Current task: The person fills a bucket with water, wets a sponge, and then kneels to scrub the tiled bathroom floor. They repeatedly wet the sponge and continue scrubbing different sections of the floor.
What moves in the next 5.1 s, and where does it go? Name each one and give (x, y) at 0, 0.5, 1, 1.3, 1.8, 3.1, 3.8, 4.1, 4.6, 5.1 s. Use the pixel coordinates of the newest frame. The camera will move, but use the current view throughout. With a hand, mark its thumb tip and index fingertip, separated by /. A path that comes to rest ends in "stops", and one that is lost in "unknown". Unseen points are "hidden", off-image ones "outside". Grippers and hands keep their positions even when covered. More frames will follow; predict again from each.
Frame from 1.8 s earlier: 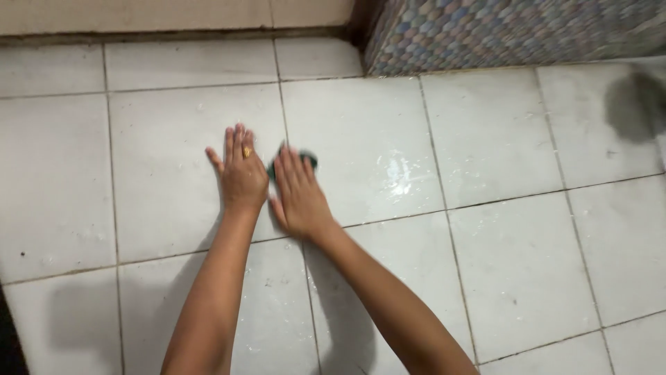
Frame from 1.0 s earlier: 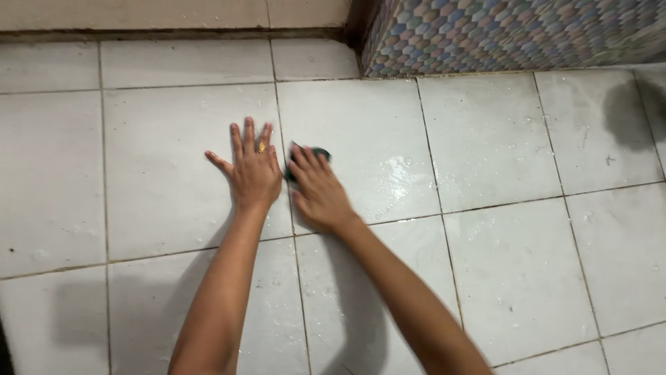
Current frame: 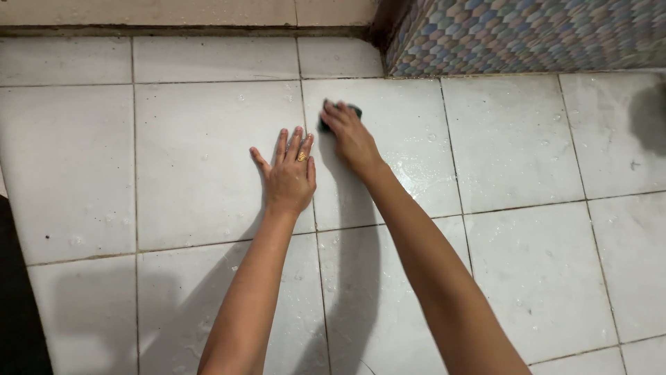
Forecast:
dark green scrub pad: (340, 116) (332, 139) (371, 170) (428, 171) (359, 202) (360, 201) (362, 165) (360, 113) (353, 106) (348, 156)
left hand: (309, 160)/(311, 135) (308, 156)/(306, 131) (324, 168)/(310, 139) (350, 194)/(339, 161) (325, 180)/(335, 159) (322, 179)/(331, 158) (318, 170)/(314, 144) (320, 163)/(317, 136) (321, 163)/(312, 137) (244, 188)/(239, 164)
right hand: (336, 130)/(320, 115) (340, 152)/(324, 142) (367, 182)/(359, 170) (429, 173)/(430, 162) (353, 220)/(342, 207) (353, 221)/(338, 209) (358, 177)/(344, 166) (360, 118)/(349, 113) (348, 111)/(340, 103) (328, 173)/(336, 151)

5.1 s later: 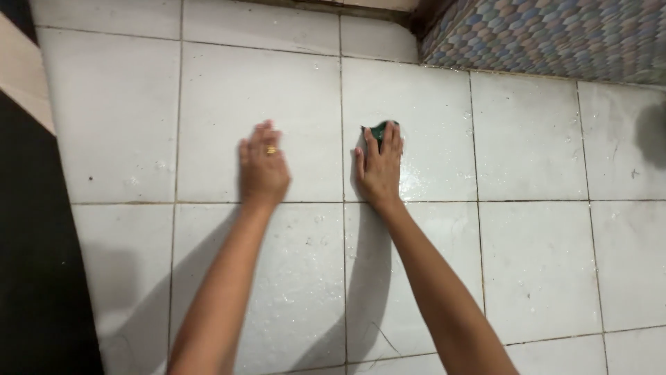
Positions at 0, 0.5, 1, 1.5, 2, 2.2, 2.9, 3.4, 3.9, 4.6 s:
dark green scrub pad: (380, 133) (220, 175) (218, 143) (343, 70) (198, 101) (193, 108) (240, 56) (267, 105) (445, 139) (523, 175)
left hand: (278, 154)/(275, 131) (189, 156)/(194, 143) (167, 159)/(166, 135) (170, 156)/(166, 133) (163, 166)/(151, 145) (127, 187)/(110, 167) (135, 180)/(117, 157) (136, 177)/(120, 156) (276, 168)/(258, 134) (424, 164)/(419, 133)
right hand: (359, 148)/(368, 128) (218, 194)/(209, 172) (210, 153)/(210, 120) (333, 78)/(353, 52) (200, 121)/(186, 93) (207, 138)/(177, 110) (218, 80)/(230, 39) (258, 135)/(257, 99) (419, 148)/(445, 130) (515, 186)/(523, 166)

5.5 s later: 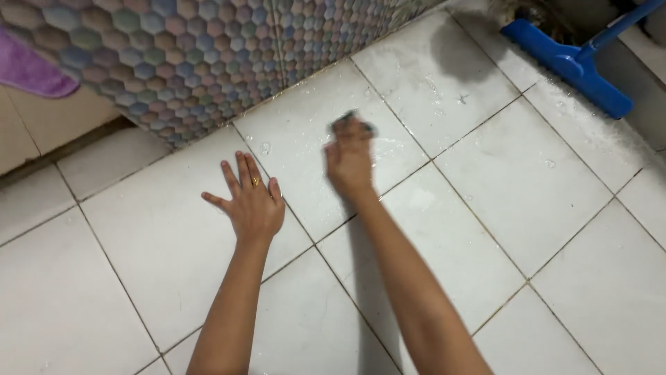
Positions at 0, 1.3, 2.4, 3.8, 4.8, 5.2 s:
dark green scrub pad: (352, 127) (296, 103) (326, 83) (405, 111) (305, 224) (414, 161)
left hand: (273, 181)/(246, 157) (276, 175)/(254, 153) (282, 168)/(273, 148) (284, 199)/(265, 176) (270, 195)/(272, 179) (236, 207)/(231, 187)
right hand: (328, 147)/(337, 124) (291, 108)/(287, 107) (333, 104)/(316, 85) (394, 125)/(407, 108) (320, 226)/(313, 213) (400, 173)/(401, 158)

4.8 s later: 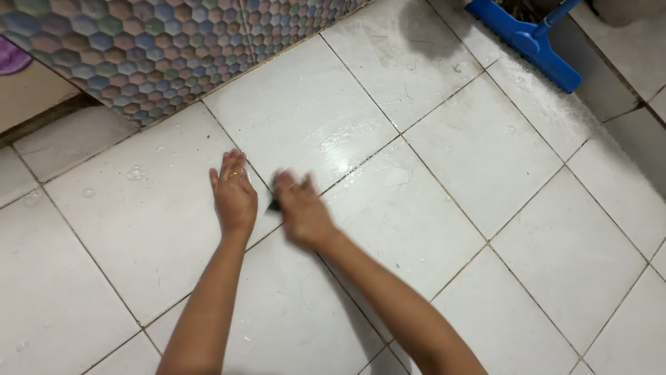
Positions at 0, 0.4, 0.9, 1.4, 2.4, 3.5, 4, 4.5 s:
dark green scrub pad: (281, 199) (385, 135) (305, 127) (210, 152) (370, 114) (465, 133) (411, 173) (328, 178)
left hand: (244, 171)/(245, 156) (210, 184)/(204, 164) (190, 184)/(189, 165) (184, 180)/(167, 161) (180, 170)/(168, 152) (351, 174)/(341, 142) (325, 216)/(334, 184) (275, 193)/(260, 143)
right hand: (296, 201)/(288, 189) (372, 147)/(372, 132) (305, 143)/(300, 124) (240, 170)/(213, 152) (372, 135)/(364, 110) (457, 156)/(460, 129) (410, 182)/(404, 176) (341, 175)/(333, 171)

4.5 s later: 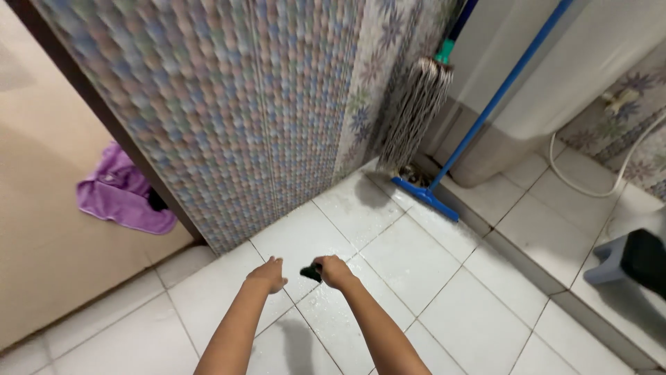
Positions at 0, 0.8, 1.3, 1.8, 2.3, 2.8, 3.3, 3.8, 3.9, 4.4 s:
dark green scrub pad: (312, 272) (493, 109) outside outside outside outside outside outside outside outside
left hand: (287, 280)/(280, 257) (458, 96)/(451, 95) outside outside outside outside outside outside outside outside
right hand: (318, 270)/(315, 268) (556, 87)/(519, 66) outside outside outside outside outside outside outside outside

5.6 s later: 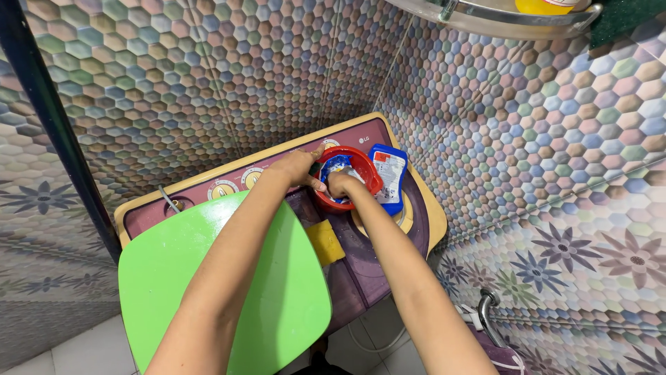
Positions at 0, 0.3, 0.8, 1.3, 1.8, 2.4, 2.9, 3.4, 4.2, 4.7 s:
dark green scrub pad: (315, 168) (316, 168) (282, 159) (19, 233) outside outside outside outside outside outside
clump of white detergent powder: hidden (336, 183) (346, 162) (110, 205) outside outside outside outside outside outside
left hand: (321, 195)/(323, 142) (322, 195)/(321, 145) (301, 175)/(288, 142) (55, 229)/(19, 207) outside outside outside outside outside outside
right hand: (335, 195)/(338, 189) (335, 187)/(336, 181) (342, 153)/(339, 153) (104, 200)/(98, 202) outside outside outside outside outside outside

